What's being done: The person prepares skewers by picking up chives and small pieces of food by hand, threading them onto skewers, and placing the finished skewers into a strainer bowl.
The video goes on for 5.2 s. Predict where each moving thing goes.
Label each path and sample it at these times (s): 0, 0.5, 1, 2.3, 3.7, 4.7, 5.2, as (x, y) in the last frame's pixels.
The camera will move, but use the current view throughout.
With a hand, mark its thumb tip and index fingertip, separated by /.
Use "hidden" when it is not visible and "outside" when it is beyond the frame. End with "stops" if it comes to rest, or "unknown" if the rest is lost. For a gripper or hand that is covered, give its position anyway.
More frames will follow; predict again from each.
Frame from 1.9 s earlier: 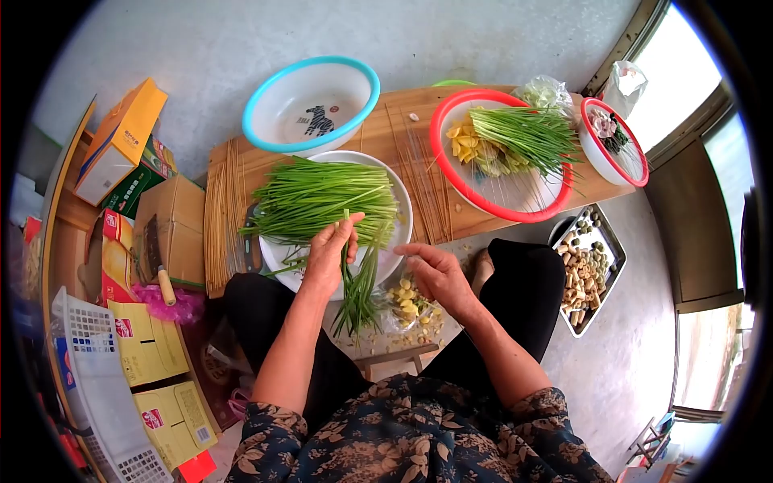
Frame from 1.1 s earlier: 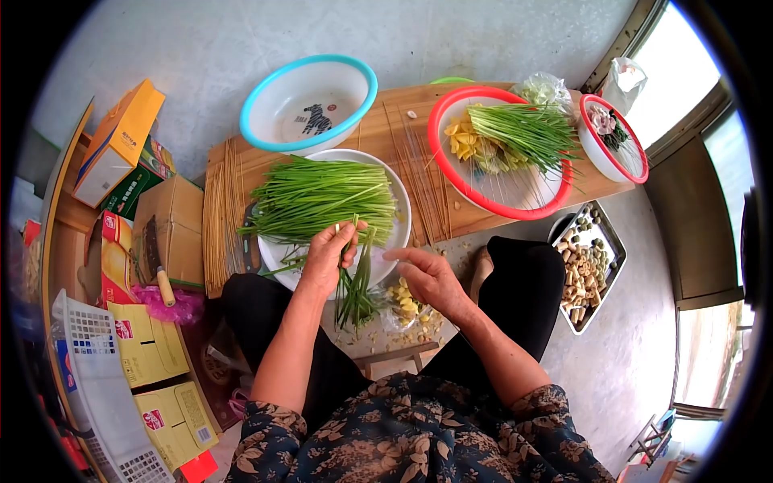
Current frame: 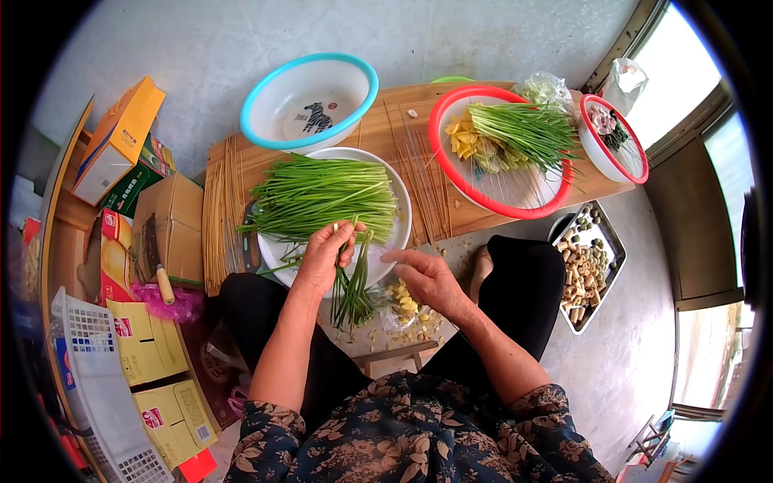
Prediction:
left hand: (350, 224)/(359, 229) (349, 224)/(360, 230) (351, 228)/(358, 235) (352, 237)/(355, 248) (336, 220)/(353, 217) (351, 229)/(362, 225) (350, 229)/(361, 226)

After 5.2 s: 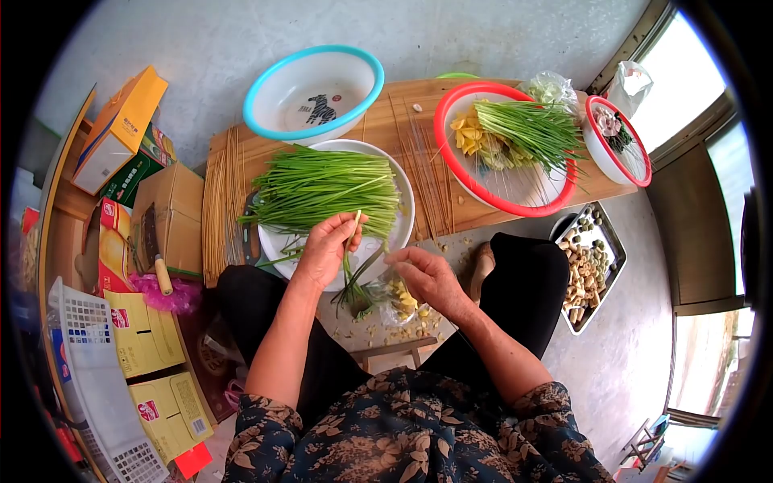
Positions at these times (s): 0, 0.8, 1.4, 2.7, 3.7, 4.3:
small bunch of green chives: (350, 278) (345, 279) (359, 278) (419, 260) (417, 269) (416, 268)
thin bamboo skewer: (386, 251) (388, 255) (387, 256) (435, 242) stops
left hand: (353, 221)/(364, 218) (353, 229)/(362, 225) (372, 246)/(376, 242) (368, 202)/(369, 189) (362, 199)/(360, 187) (367, 215)/(368, 208)
right hand: (399, 266)/(389, 264) (401, 271)/(390, 269) (399, 271)/(390, 269) (445, 258)/(435, 256) stops

